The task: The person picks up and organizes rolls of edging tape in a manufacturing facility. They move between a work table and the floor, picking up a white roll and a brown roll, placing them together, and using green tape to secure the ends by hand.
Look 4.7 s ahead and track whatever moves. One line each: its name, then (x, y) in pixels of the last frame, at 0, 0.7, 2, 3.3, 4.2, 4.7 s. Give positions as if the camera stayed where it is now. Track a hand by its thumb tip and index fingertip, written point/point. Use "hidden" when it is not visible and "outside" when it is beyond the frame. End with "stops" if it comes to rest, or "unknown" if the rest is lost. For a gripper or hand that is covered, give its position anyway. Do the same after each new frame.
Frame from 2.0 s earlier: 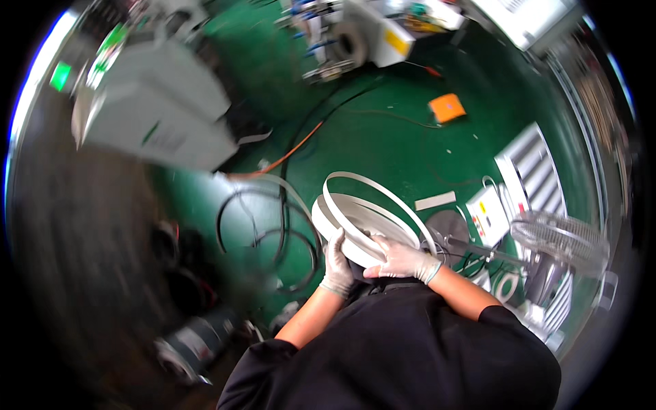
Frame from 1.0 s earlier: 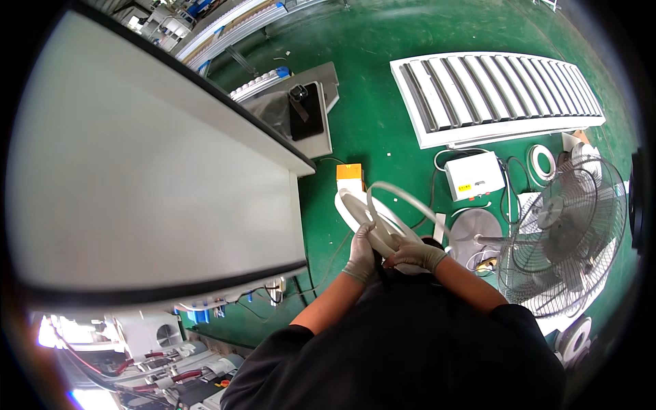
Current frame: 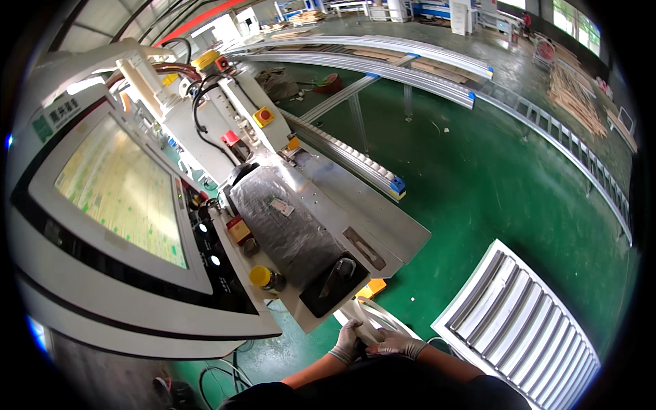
white edging tape roll: (375, 323) (368, 331) (200, 330) (164, 263) (193, 264) (184, 259)
brown edging tape roll: hidden hidden (203, 216) (203, 216) (203, 216) (218, 221)
left hand: (359, 320)/(371, 320) (321, 326)/(336, 320) (184, 336)/(199, 329) (160, 264)/(164, 260) (191, 215)/(195, 219) (220, 219)/(220, 224)
right hand: (366, 350)/(375, 333) (348, 359)/(348, 346) (197, 348)/(211, 332) (160, 277)/(174, 268) (181, 266)/(199, 273) (161, 258)/(174, 269)

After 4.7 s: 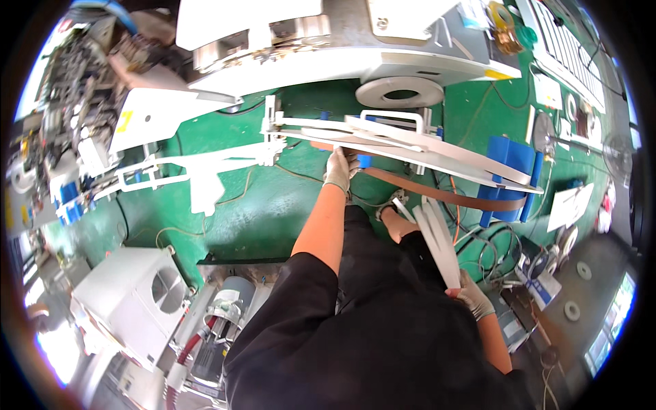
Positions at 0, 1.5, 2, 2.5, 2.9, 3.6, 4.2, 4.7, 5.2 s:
white edging tape roll: (439, 241) (420, 263) (418, 263) (418, 266) (411, 268) (405, 257) (452, 290) (487, 299) (537, 282)
brown edging tape roll: (343, 150) hidden (345, 156) (338, 153) (337, 151) (387, 196) (448, 227) (548, 237) (585, 147)
left hand: (338, 144)/(350, 150) (382, 154)/(381, 152) (326, 144)/(332, 146) (307, 135)/(333, 128) (308, 133)/(332, 126) (353, 181)/(365, 181) (443, 231)/(433, 229) (557, 230)/(552, 234) (594, 160)/(590, 157)
right hand: (445, 293)/(451, 267) (425, 307)/(436, 286) (422, 303)/(435, 283) (419, 305)/(432, 287) (412, 306)/(423, 286) (402, 297)/(414, 277) (461, 306)/(451, 295) (491, 320)/(483, 310) (546, 292)/(534, 294)

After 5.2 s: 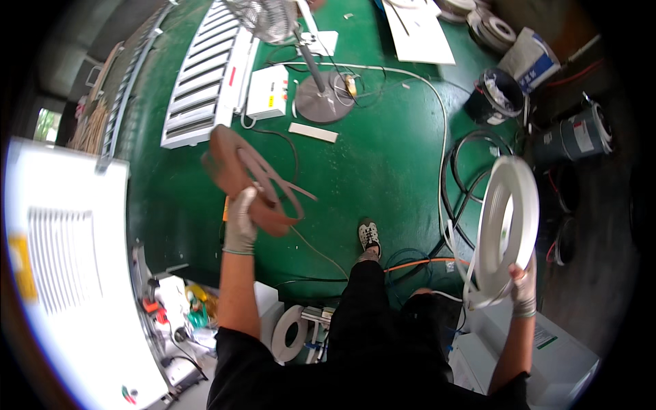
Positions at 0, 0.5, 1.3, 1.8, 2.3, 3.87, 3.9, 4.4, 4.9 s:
white edging tape roll: (506, 231) (435, 112) (392, 139) stops
brown edging tape roll: (251, 181) (310, 151) (338, 180) (340, 176) (337, 182) (322, 192) stops
left hand: (249, 190)/(253, 183) (317, 177)/(310, 162) (353, 211)/(345, 193) (353, 205)/(346, 188) (349, 212)/(346, 194) (344, 200)/(330, 191) (353, 197)/(334, 189) (356, 190)/(338, 182) (357, 190)/(342, 180)
right hand: (512, 273)/(522, 242) (434, 144)/(434, 109) (390, 174)/(388, 153) (379, 204)/(373, 199) (386, 194)/(386, 194) (379, 191)/(372, 186) (378, 192)/(370, 187) (357, 220)/(357, 220) (387, 175)/(387, 173)

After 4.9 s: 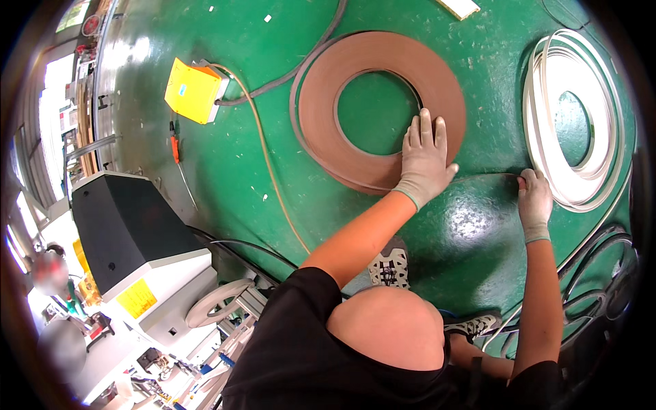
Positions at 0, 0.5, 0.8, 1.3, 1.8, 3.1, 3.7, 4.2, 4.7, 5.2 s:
brown edging tape roll: (378, 112) (391, 124) (394, 128) (398, 130) (396, 128) (399, 128) (408, 124) (399, 117) (333, 356) outside
left hand: (454, 164)/(437, 118) (390, 207)/(402, 175) (354, 177)/(338, 146) (449, 215)/(443, 167) (445, 202)/(447, 158) (418, 212)/(411, 168) (427, 208)/(421, 162) (423, 203)/(413, 149) (320, 386)/(336, 347) outside
right hand: (522, 179)/(525, 176) (463, 212)/(462, 210) (419, 234)/(419, 233) (486, 188)/(486, 186) (452, 211)/(452, 201) (436, 189)/(430, 162) (466, 188)/(485, 158) (514, 210)/(519, 199) (513, 340)/(509, 328) unknown

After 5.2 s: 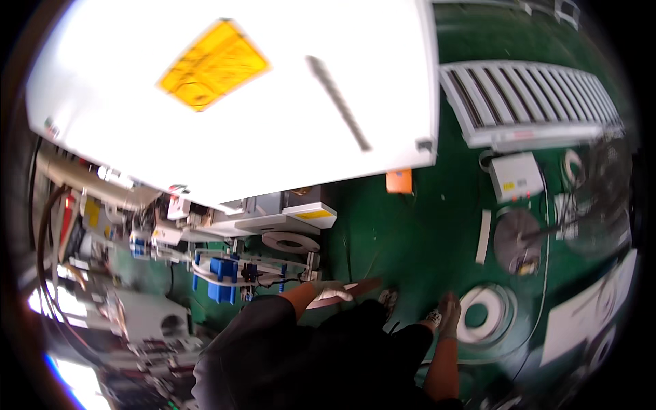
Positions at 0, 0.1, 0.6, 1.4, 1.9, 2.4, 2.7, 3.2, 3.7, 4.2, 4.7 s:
brown edging tape roll: (346, 292) (340, 296) (376, 348) hidden hidden outside outside outside (376, 319) (420, 279) (426, 282)
small green tape roll: hidden hidden outside outside outside outside outside (380, 357) (465, 346) (448, 322) (446, 306)
left hand: (353, 301)/(350, 297) (352, 303)/(353, 298) (386, 354)/(386, 332) outside (245, 387)/(254, 380) outside/(357, 404) outside (321, 390)/(323, 385) (373, 330)/(372, 314) (426, 307)/(426, 290) (431, 311)/(433, 293)
right hand: (449, 296)/(447, 293) (449, 288)/(449, 284) (389, 218)/(382, 215) (140, 383)/(138, 376) (142, 362)/(139, 355) outside outside (372, 357)/(369, 354) (462, 349)/(471, 336) (446, 322)/(449, 318) (443, 310)/(449, 301)

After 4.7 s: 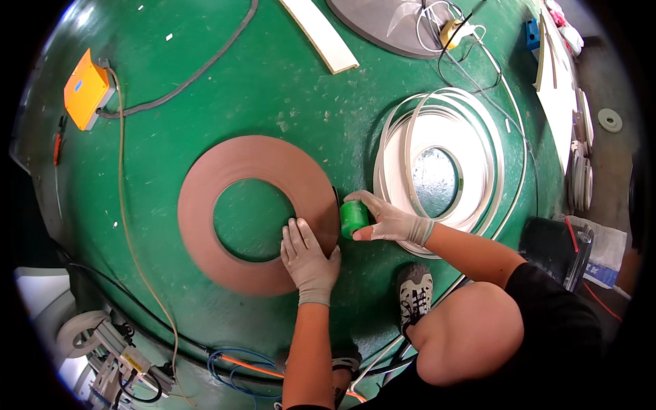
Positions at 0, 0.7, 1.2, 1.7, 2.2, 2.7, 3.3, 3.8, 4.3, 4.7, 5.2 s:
brown edging tape roll: (257, 215) (257, 215) (257, 215) (257, 215) (257, 215) (257, 215) (258, 215) (277, 226) (294, 218) (308, 218) (248, 219)
small green tape roll: (354, 218) (365, 244) (367, 250) (380, 264) (338, 246) (322, 246) (347, 247) (333, 235) (320, 223) hidden hidden
left hand: (334, 247)/(297, 218) (344, 266)/(343, 264) (353, 273)/(347, 261) (331, 271)/(332, 265) (264, 253)/(260, 244) (263, 265)/(245, 243) (322, 257)/(289, 228) (331, 275)/(294, 236) (365, 259)/(330, 230) (376, 256)/(351, 238) (312, 256)/(286, 236)
right hand: (354, 234)/(348, 202) (373, 261)/(354, 223) (367, 273)/(362, 224) (382, 283)/(362, 234) (341, 257)/(324, 222) (324, 259)/(309, 225) (348, 260)/(337, 224) (313, 240)/(307, 218) (399, 267)/(384, 250) (328, 240)/(322, 222) (322, 256)/(312, 249)

